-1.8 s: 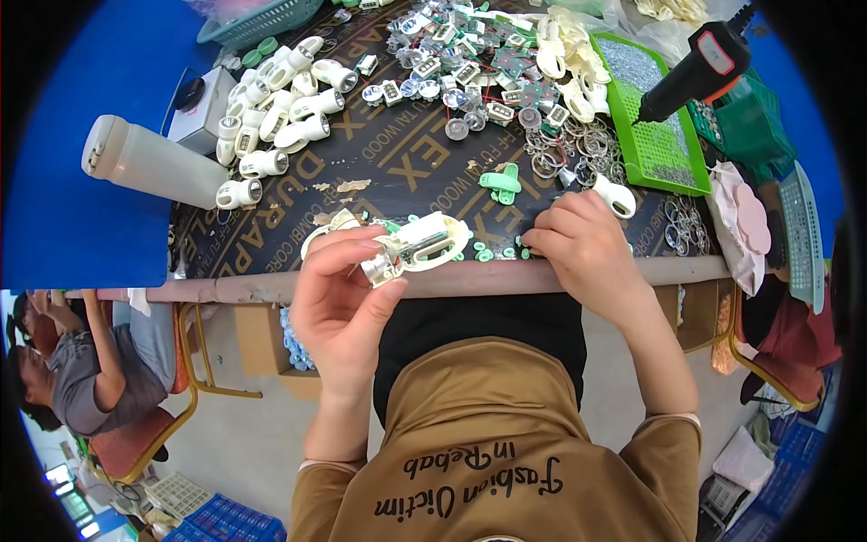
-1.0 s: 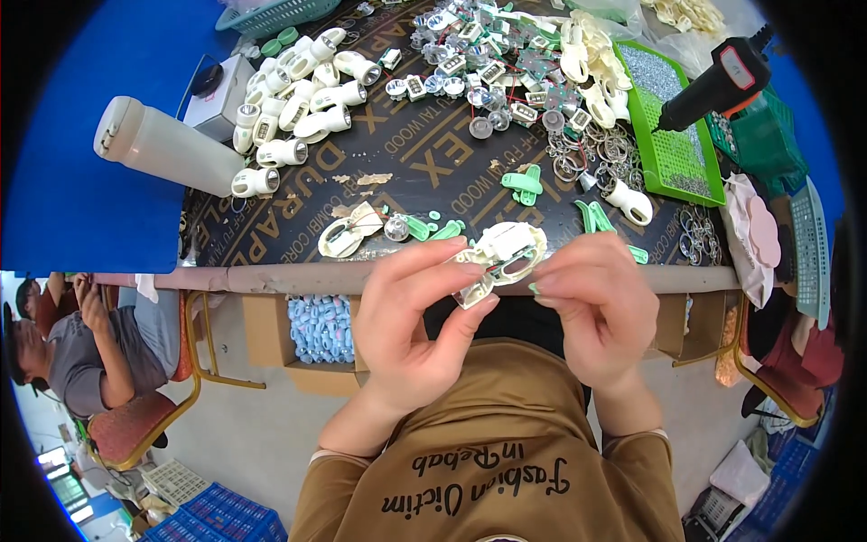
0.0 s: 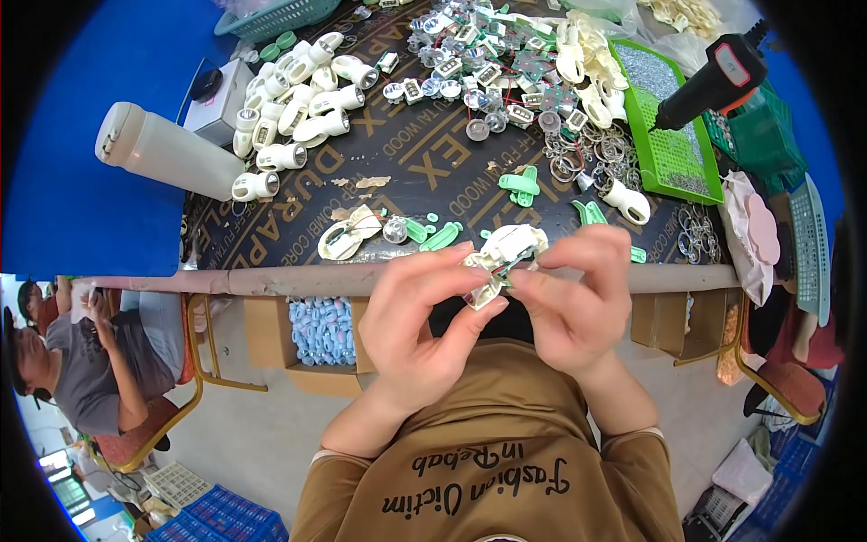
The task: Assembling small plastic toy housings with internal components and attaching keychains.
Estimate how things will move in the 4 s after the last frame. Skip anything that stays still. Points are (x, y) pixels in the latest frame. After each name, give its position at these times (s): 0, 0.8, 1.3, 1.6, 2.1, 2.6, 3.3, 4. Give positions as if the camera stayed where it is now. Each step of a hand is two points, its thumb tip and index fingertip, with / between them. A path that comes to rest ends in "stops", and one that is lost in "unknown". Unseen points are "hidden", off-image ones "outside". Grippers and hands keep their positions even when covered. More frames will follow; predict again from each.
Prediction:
cream flashlight housing with electronics: (507, 256) (495, 252) (504, 279) (503, 280) (507, 282) (505, 279) (509, 277) (513, 276)
cream housing cover half: (626, 202) (640, 199) (513, 261) (510, 264) (511, 267) (509, 264) stops
left hand: (497, 301)/(477, 271) (477, 290)/(444, 236) (497, 304)/(442, 228) (499, 307)/(445, 231) (502, 306)/(472, 241) (501, 303)/(473, 237) (499, 295)/(476, 223) (503, 296)/(469, 206)
right hand: (521, 290)/(523, 276) (650, 222)/(655, 200) (560, 267)/(551, 234) (557, 269)/(545, 237) (555, 268)/(541, 237) (561, 258)/(540, 230) (564, 255)/(547, 231) (582, 256)/(551, 230)

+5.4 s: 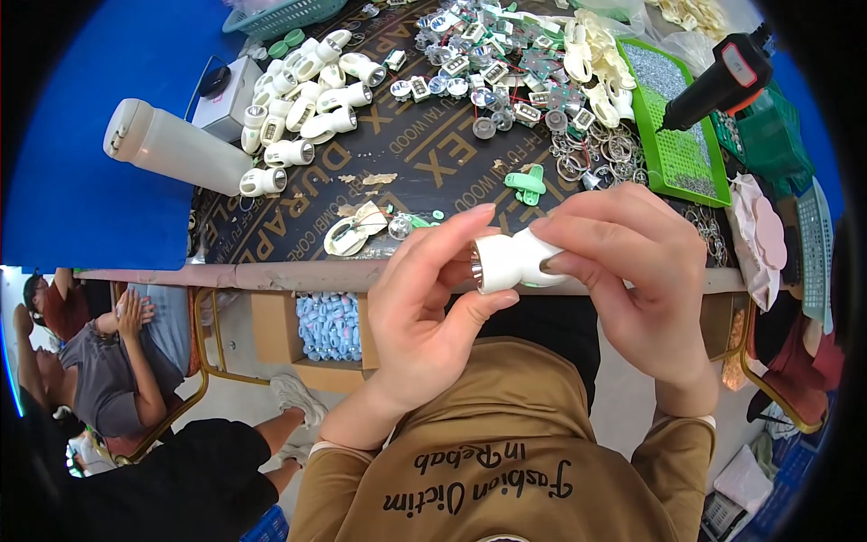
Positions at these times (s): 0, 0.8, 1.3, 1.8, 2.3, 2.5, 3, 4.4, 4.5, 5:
cream flashlight housing with electronics: (518, 275) (496, 339) (468, 279) (515, 246) (503, 250) (502, 254) (494, 263) (506, 308) (506, 309) (544, 301)
cream housing cover half: (519, 259) (497, 336) (469, 276) (516, 240) (504, 245) (503, 251) (494, 260) (506, 304) (506, 305) (545, 298)
metal keyring with chain: hidden hidden hidden (625, 233) (600, 253) (582, 272) (548, 292) (537, 292) (538, 294) hidden
left hand: (507, 295)/(485, 215) (519, 317)/(529, 270) (494, 301)/(497, 251) (554, 259)/(536, 209) (548, 274)/(525, 212) (547, 281)/(524, 217) (537, 288)/(523, 228) (500, 303)/(531, 271) (498, 301)/(530, 270) (546, 354)/(530, 248)
right hand: (571, 258)/(557, 230) (531, 319)/(516, 301) (612, 188)/(616, 184) (656, 217)/(640, 215) (633, 241)/(617, 237) (607, 282)/(587, 246) (561, 297)/(563, 287) (548, 317)/(558, 293) (552, 312)/(559, 292) (540, 327)/(552, 273)

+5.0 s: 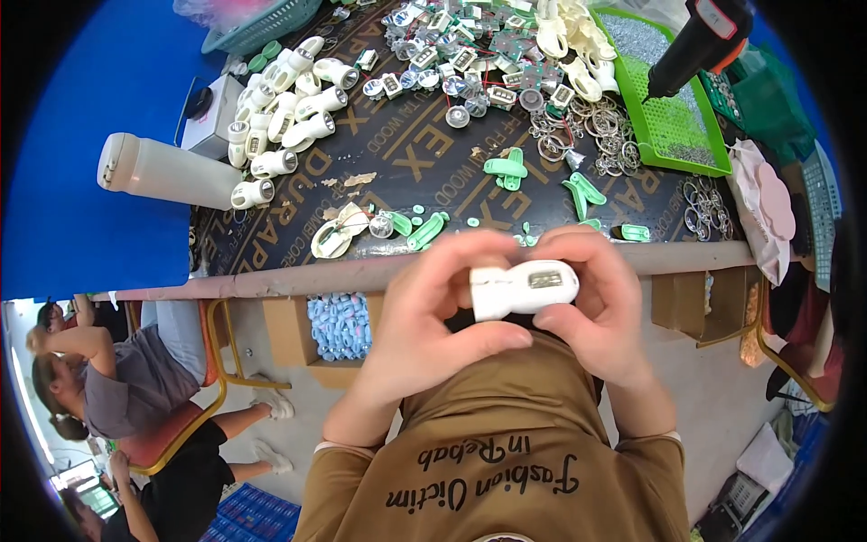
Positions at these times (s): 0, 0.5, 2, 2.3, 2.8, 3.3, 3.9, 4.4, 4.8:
cream flashlight housing with electronics: (523, 290) (517, 307) (514, 298) (516, 292) (518, 297) (518, 289) (517, 297) (508, 302) (511, 294)
cream housing cover half: (523, 287) (517, 304) (514, 298) (516, 292) (518, 297) (518, 289) (517, 297) (508, 302) (511, 294)
metal keyring with chain: hidden hidden (449, 363) hidden hidden hidden hidden hidden (460, 327)
left hand: (527, 345)/(504, 236) (511, 323)/(502, 276) (502, 295)/(538, 279) (505, 310)/(501, 265) (519, 322)/(496, 288) (506, 314)/(506, 270) (516, 321)/(505, 274) (513, 323)/(506, 274) (518, 344)/(498, 251)
right hand: (521, 318)/(529, 261) (519, 326)/(525, 274) (542, 297)/(525, 281) (556, 292)/(528, 264) (553, 319)/(537, 266) (548, 316)/(540, 288) (546, 287)/(547, 267) (529, 316)/(527, 300) (534, 316)/(536, 257)

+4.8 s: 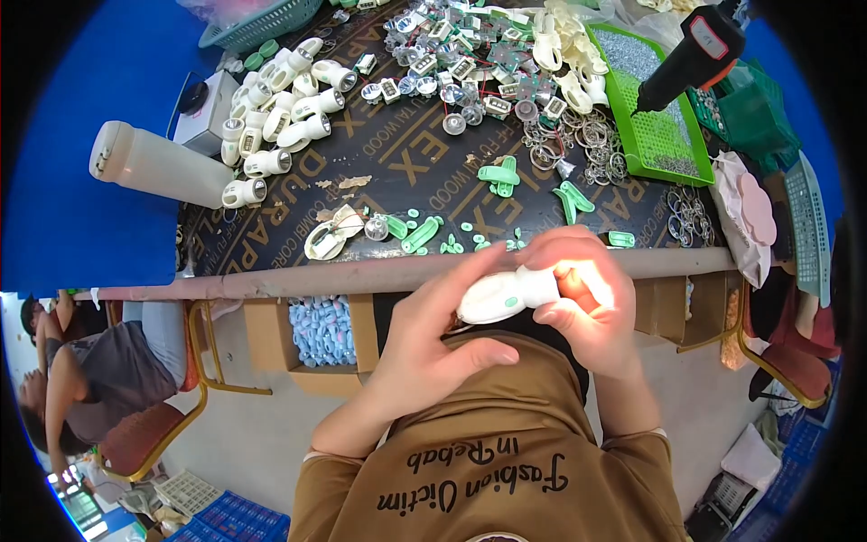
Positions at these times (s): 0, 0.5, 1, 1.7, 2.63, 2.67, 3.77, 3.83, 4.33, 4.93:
cream flashlight housing with electronics: (508, 294) (516, 300) (507, 310) (507, 325) (499, 360) (500, 362) (431, 277) (423, 267) (412, 257) (407, 273)
cream housing cover half: (508, 294) (516, 300) (507, 310) (507, 325) (499, 360) (500, 362) (431, 277) (423, 267) (412, 257) (407, 273)
metal keyring with chain: (458, 327) hidden hidden hidden hidden hidden hidden hidden (458, 298) (464, 316)
left hand: (513, 343)/(496, 253) (495, 307)/(492, 269) (509, 338)/(526, 285) (507, 354)/(514, 279) (515, 372)/(520, 340) (515, 376)/(521, 345) (423, 299)/(451, 257) (401, 282)/(436, 231) (378, 275)/(401, 212) (367, 291)/(388, 219)
right hand: (529, 316)/(532, 258) (524, 306)/(514, 272) (524, 320)/(497, 267) (522, 348)/(498, 264) (516, 364)/(480, 315) (519, 367)/(480, 321) (664, 293)/(675, 276) (753, 330)/(754, 334) unknown

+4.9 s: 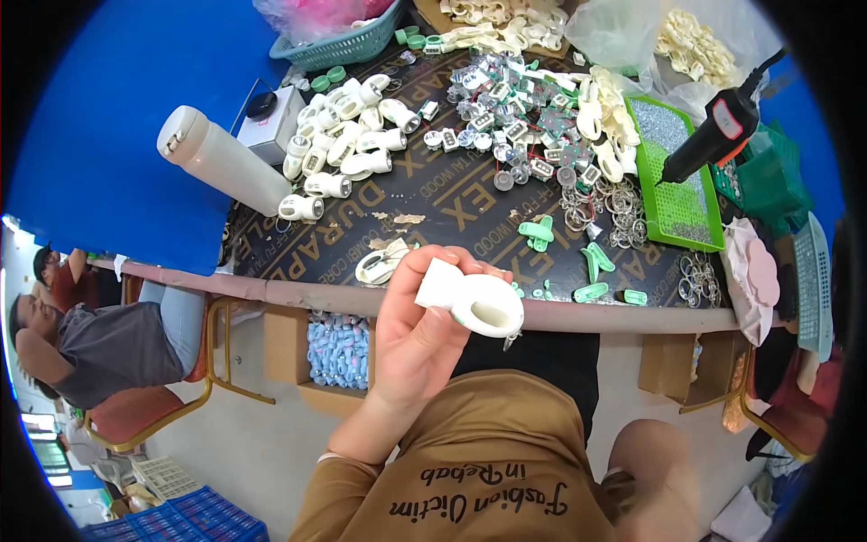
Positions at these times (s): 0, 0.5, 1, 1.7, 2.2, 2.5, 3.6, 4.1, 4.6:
cream flashlight housing with electronics: (470, 299) (394, 222) (313, 105) hidden hidden hidden hidden hidden hidden
cream housing cover half: (470, 299) (394, 222) (313, 105) hidden hidden hidden hidden hidden hidden
cream housing half shell: hidden hidden hidden (594, 111) (605, 191) (571, 269) (474, 204) (485, 207) (485, 207)
cream housing half shell: hidden hidden hidden hidden hidden hidden (595, 85) (593, 236) (480, 369)
left hand: (438, 309)/(457, 254) (369, 228)/(365, 184) (321, 117)/(308, 104) (438, 236)/(440, 213) (481, 284)/(495, 275) (520, 312)/(531, 304) (476, 215)/(468, 191) (486, 242)/(498, 220) (478, 385)/(464, 339)
right hand: outside outside (587, 372)/(572, 351) (586, 128)/(602, 124) (632, 185)/(598, 175) (564, 306)/(578, 263) (607, 102)/(599, 92) (617, 226)/(608, 217) (507, 371)/(500, 373)

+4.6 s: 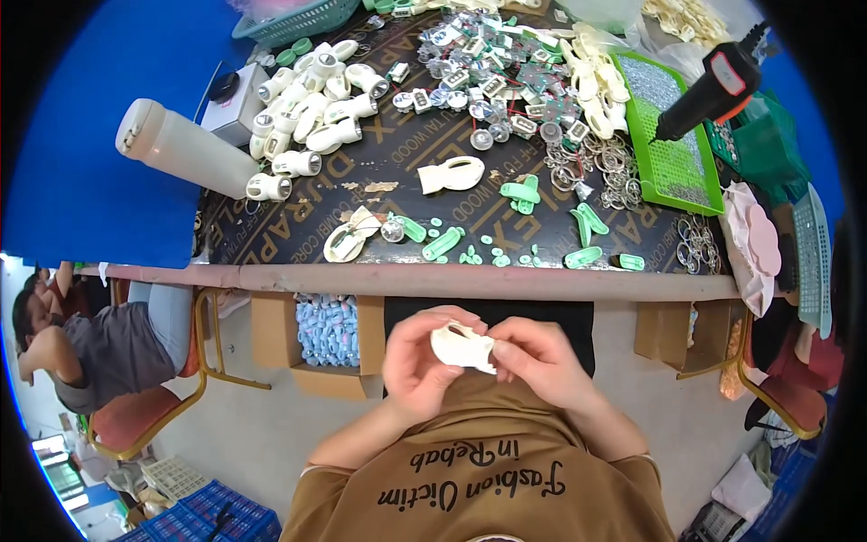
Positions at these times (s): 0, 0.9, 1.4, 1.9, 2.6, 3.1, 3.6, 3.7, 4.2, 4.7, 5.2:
cream housing half shell: (463, 348) (345, 310) (449, 296) (468, 290) (521, 300) (523, 277) (528, 305) (514, 308) (511, 302) stops
cream housing half with wired reflector: (351, 236) (344, 201) (543, 241) stops
wired LED battery module: hidden hidden hidden (582, 131) (594, 147) (541, 245) (547, 235) (577, 230) (544, 289) (528, 298) (525, 293)
left hand: (462, 367)/(443, 318) (327, 318)/(326, 265) (433, 300)/(445, 249) (455, 299)/(455, 246) (509, 306)/(516, 250) (517, 302)/(492, 238) (522, 338)/(488, 275) (511, 342)/(471, 278) (511, 335)/(480, 274) (519, 339)/(493, 277) (518, 335)/(490, 280)
right hand: (493, 349)/(487, 351) (381, 214)/(345, 182) (554, 257)/(554, 224) (597, 130)/(588, 118) (600, 151)/(613, 142) (556, 273)/(569, 244) (565, 262)/(572, 240) (591, 250)/(593, 230) (541, 312)/(557, 274) (530, 313)/(533, 281) (526, 310)/(561, 261)

